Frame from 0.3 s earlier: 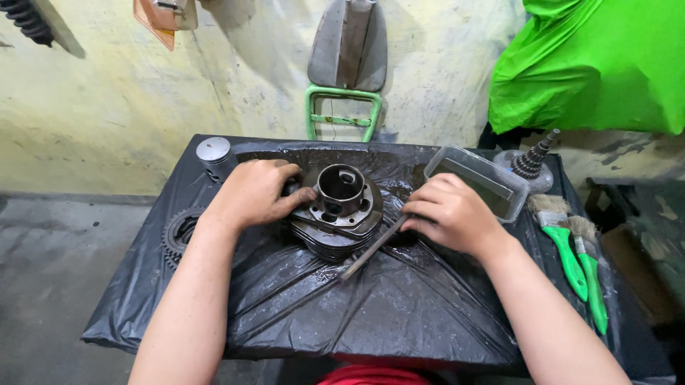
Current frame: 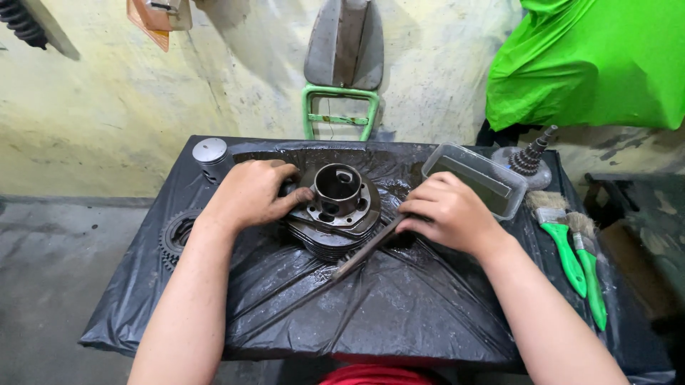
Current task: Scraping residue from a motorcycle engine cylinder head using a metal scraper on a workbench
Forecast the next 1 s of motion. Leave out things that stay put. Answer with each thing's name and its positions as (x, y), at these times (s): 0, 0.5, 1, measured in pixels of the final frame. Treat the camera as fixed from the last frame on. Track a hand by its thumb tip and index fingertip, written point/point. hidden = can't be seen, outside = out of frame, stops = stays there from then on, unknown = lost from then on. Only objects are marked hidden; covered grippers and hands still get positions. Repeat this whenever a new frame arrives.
left hand: (310, 192)/(295, 183) (310, 192)/(292, 184) (317, 203)/(279, 206)
right hand: (395, 224)/(402, 209) (402, 221)/(411, 208) (408, 221)/(417, 208)

